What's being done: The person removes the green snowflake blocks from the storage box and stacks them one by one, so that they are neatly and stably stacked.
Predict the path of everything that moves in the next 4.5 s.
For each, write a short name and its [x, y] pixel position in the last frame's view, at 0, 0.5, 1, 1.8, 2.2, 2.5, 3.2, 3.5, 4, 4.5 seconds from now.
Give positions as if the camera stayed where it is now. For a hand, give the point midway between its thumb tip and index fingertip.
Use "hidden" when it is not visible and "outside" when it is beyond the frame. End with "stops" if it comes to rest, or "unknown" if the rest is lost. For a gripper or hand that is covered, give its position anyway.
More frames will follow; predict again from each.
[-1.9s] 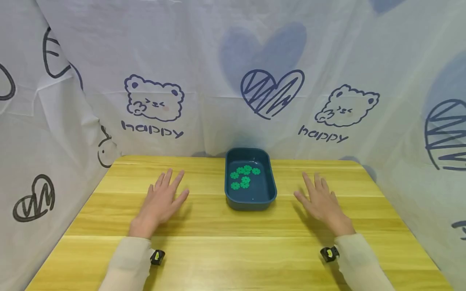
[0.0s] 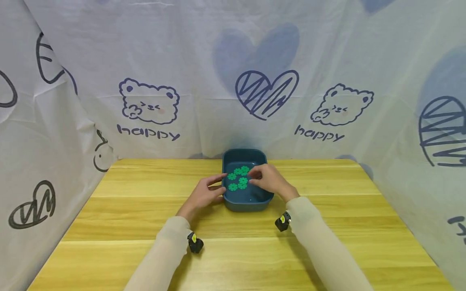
green snowflake block: [243, 181] [243, 181] [243, 183] [243, 187] [243, 189] [241, 191] [241, 193] [242, 193] [243, 195] [249, 186]
right hand: [246, 177] [240, 179] [239, 181] [237, 187] [238, 189] [238, 190] [238, 190] [239, 191] [239, 193] [246, 185]

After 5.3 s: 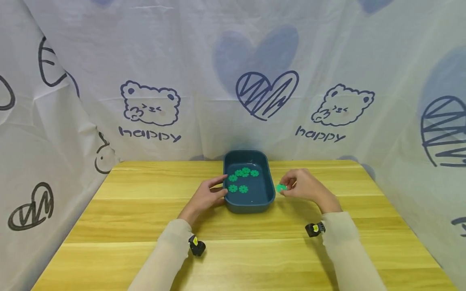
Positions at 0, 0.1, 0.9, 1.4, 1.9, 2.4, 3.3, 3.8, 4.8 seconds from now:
green snowflake block: [281, 188] [284, 191] [292, 207] [293, 208] stops
right hand: [277, 188] [279, 190] [288, 205] [288, 207] [287, 208] [287, 208] [281, 189] [254, 182] [239, 186]

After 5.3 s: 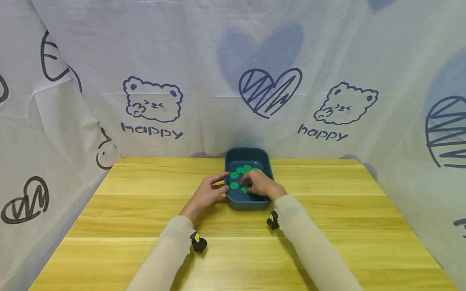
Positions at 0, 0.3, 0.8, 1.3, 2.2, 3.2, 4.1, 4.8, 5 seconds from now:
green snowflake block: [245, 189] [245, 189] [246, 192] [245, 194] [253, 187] [283, 196] [294, 205] stops
right hand: [242, 186] [241, 187] [242, 189] [242, 191] [251, 186] [279, 194] [289, 203] stops

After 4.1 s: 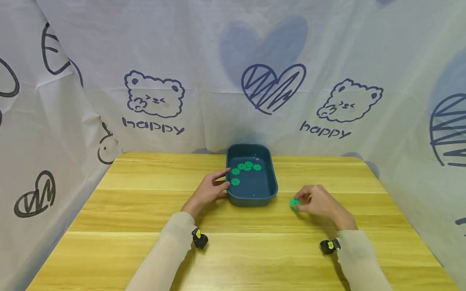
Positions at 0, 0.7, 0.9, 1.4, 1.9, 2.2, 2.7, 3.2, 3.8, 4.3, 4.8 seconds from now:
right hand: [290, 200] [292, 202] [291, 202] [291, 203] [291, 203] [291, 203] [291, 203] [290, 204] [291, 204] [286, 190] [256, 179]

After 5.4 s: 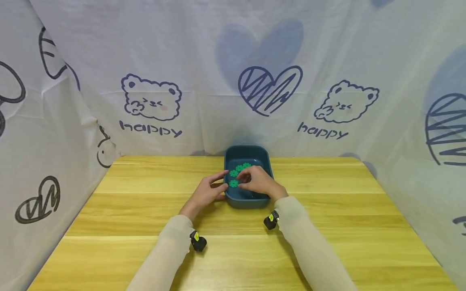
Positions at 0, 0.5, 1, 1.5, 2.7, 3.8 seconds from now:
green snowflake block: [234, 184] [234, 184] [239, 190] [238, 193] [238, 194] [270, 188]
right hand: [236, 181] [233, 183] [233, 187] [235, 189] [238, 190] [268, 188]

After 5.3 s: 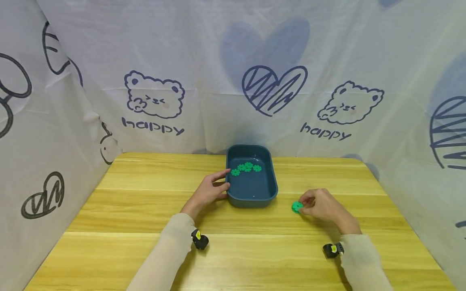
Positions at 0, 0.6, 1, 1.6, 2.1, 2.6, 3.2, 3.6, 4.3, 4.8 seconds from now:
right hand: [294, 204] [294, 205] [294, 205] [293, 205] [293, 204] [293, 205] [293, 206] [291, 197] [260, 174] [252, 168]

